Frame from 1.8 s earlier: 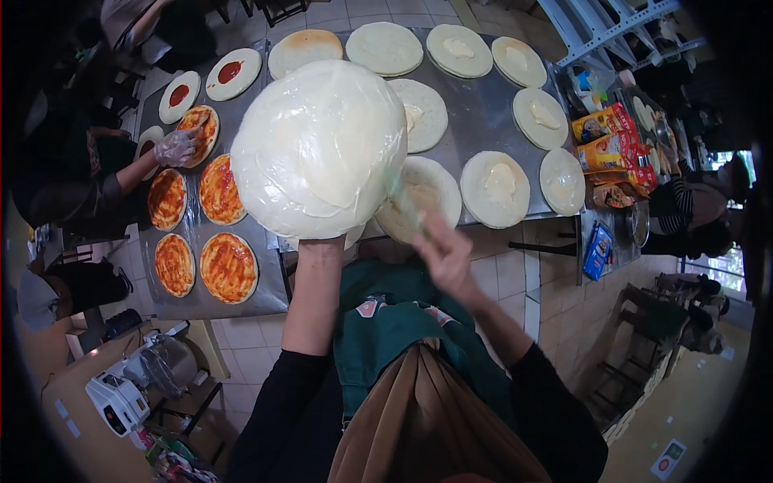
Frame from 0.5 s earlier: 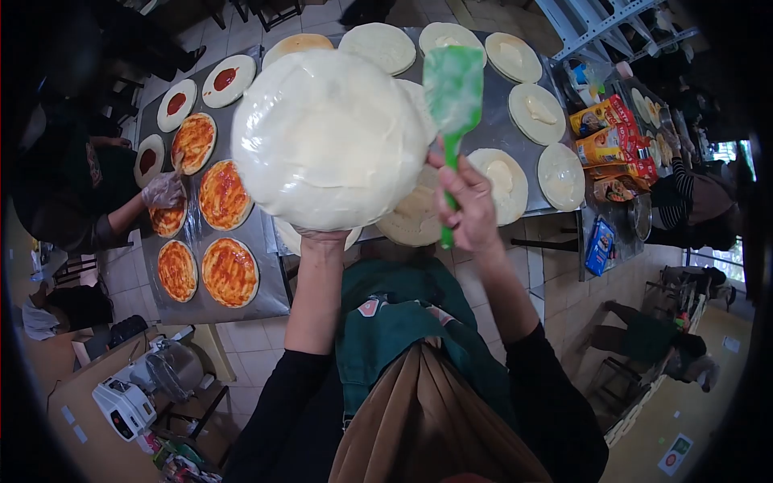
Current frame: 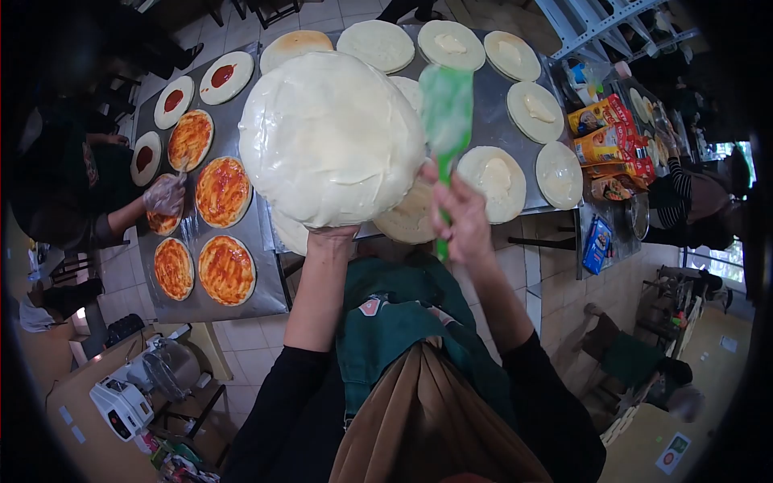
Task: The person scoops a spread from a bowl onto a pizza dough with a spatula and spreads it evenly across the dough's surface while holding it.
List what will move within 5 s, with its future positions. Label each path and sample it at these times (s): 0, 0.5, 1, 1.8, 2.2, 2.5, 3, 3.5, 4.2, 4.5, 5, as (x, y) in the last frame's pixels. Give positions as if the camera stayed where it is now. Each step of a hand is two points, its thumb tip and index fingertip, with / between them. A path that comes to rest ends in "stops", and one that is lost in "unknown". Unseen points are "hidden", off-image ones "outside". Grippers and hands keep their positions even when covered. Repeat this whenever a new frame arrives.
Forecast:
green spatula: (446, 142) (418, 198) (405, 190) (378, 253) (432, 172) (446, 143) (426, 168) (383, 224) (391, 115) (431, 131) (381, 226)
round pizza base coated in white spread: (331, 140) (333, 152) (336, 162) (321, 156) (328, 146) (328, 141) (317, 141) (316, 134) (351, 157) (346, 169) (342, 170)
right hand: (435, 194)/(426, 169) (440, 229)/(436, 200) (429, 240)/(424, 209) (399, 263)/(395, 237) (428, 222)/(425, 202) (434, 192)/(425, 168) (418, 216)/(410, 188) (398, 252)/(397, 226) (437, 162)/(427, 126) (450, 183)/(439, 154) (428, 248)/(413, 220)

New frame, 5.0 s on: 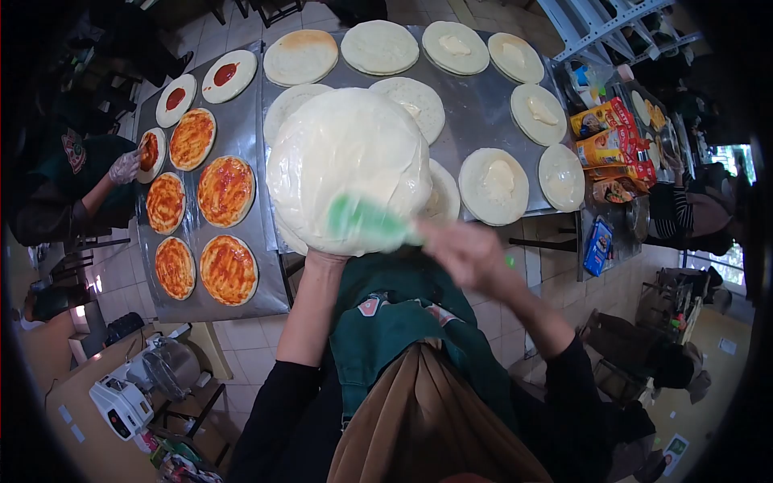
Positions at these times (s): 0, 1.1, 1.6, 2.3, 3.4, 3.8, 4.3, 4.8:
green spatula: (389, 228) (375, 241) (452, 118) (457, 137) (464, 157) (391, 227) (392, 220) (473, 176)
round pizza base coated in white spread: (349, 171) (309, 153) (327, 140) (322, 135) (358, 131) (341, 113) (334, 117) (397, 82)
left hand: (300, 202)/(333, 174) (278, 196)/(311, 145) (268, 192)/(308, 146) (276, 183)/(311, 137) (285, 170)/(320, 128) (282, 166)/(316, 115) (300, 175)/(327, 115) (362, 126)/(388, 78)
right hand: (435, 251)/(421, 223) (399, 264)/(397, 232) (451, 164)/(438, 135) (444, 195)/(445, 164) (455, 192)/(446, 183) (411, 240)/(406, 219) (414, 240)/(411, 219) (475, 203)/(464, 183)

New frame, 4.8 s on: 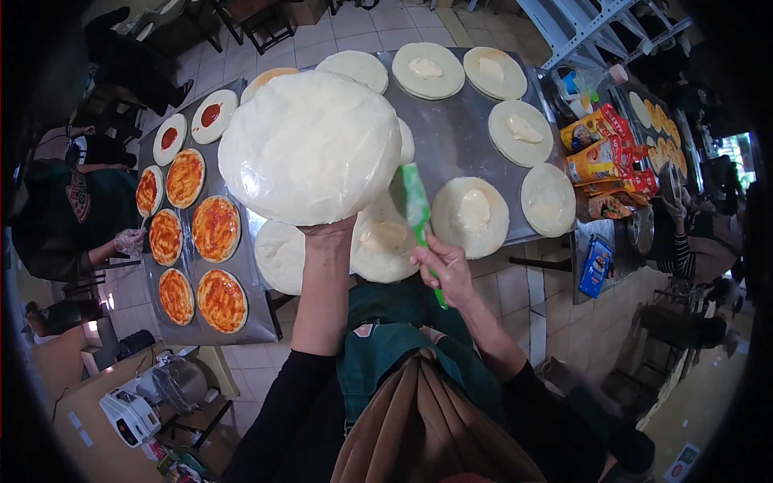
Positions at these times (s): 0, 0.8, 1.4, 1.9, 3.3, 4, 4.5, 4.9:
green spatula: (419, 223) (535, 215) (540, 197) (528, 149) (417, 223) (388, 270) (349, 291) (366, 267)
round pizza base coated in white spread: (310, 149) (440, 126) (449, 136) stops
left hand: (276, 203)/(304, 145) (403, 122)/(419, 108) (411, 157)/(426, 155) (414, 157)/(429, 162) (366, 244)/(378, 240) (355, 221)/(380, 208) unknown
right hand: (420, 252)/(411, 230) (536, 237)/(524, 227) (544, 219)/(537, 210) (541, 175)/(533, 165) (438, 237)/(430, 225) (416, 292)/(409, 275) (397, 302)/(383, 284) (406, 287)/(389, 269)

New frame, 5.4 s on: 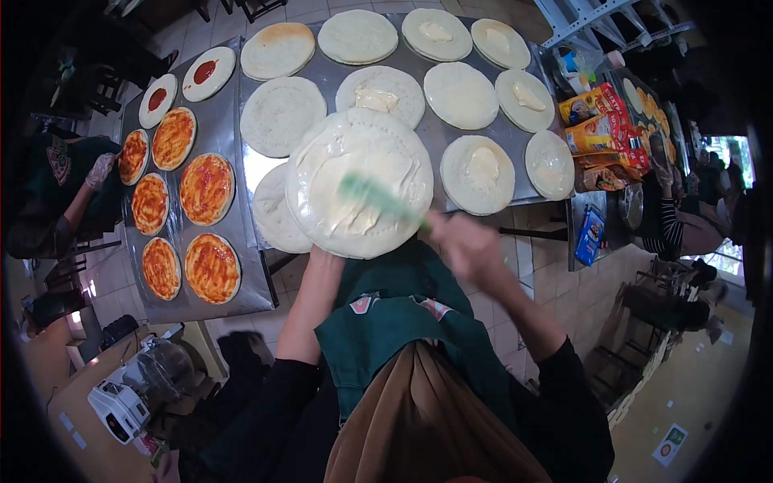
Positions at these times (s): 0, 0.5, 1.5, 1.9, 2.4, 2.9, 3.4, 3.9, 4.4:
green spatula: (396, 208) (398, 223) (408, 198) (400, 213) (396, 219) (371, 257) (437, 189) (465, 140) (396, 232)
round pizza base with creamy spread: hidden hidden (336, 158) (346, 150) (334, 152) (337, 149) (340, 146) (342, 143) hidden
right hand: (444, 248)/(426, 228) (449, 246)/(435, 226) (419, 242)/(412, 214) (441, 244)/(436, 219) (414, 248)/(411, 221) (427, 266)/(417, 243) (444, 232)/(441, 209) (465, 196)/(466, 166) (415, 257)/(413, 232)

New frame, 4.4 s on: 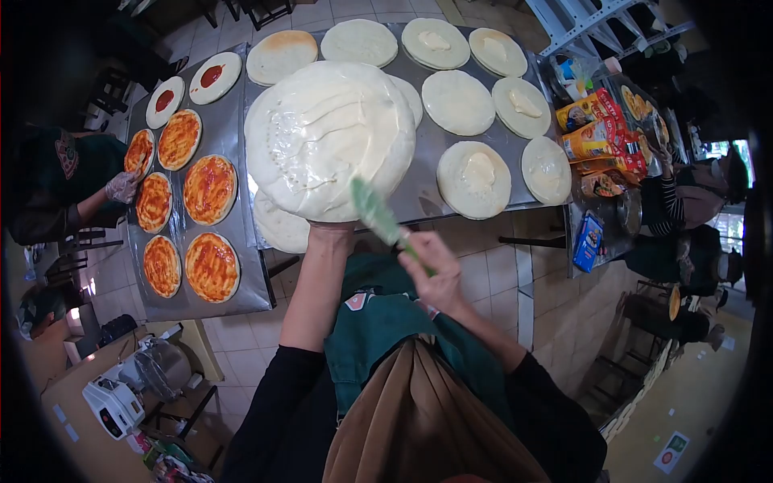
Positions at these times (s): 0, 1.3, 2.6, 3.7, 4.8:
green spatula: (389, 227) (353, 256) (399, 215) (415, 204) (381, 205)
right hand: (407, 252)/(405, 227) (416, 260)/(396, 234) (416, 247)/(411, 223) (426, 245)/(424, 225) (425, 248)/(411, 220)

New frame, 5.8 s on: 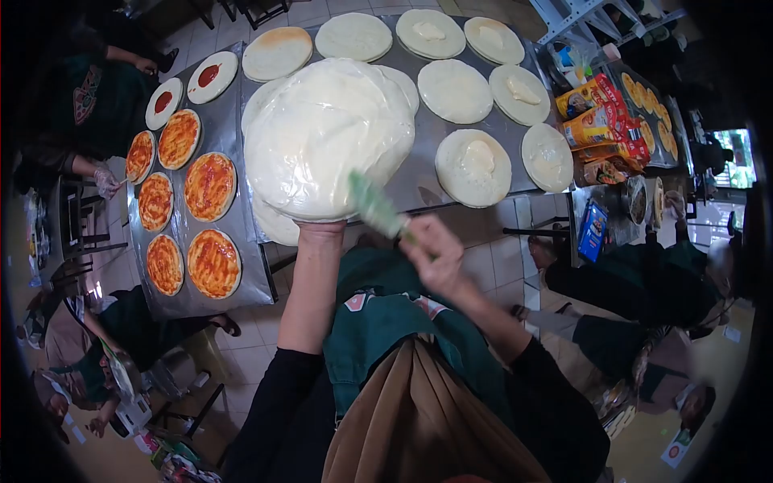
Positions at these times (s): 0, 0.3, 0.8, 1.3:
green spatula: (388, 220) (432, 133) (450, 129) (395, 208)
right hand: (406, 243)/(403, 221) (428, 192)/(422, 166) (444, 189)/(438, 160) (419, 245)/(416, 219)

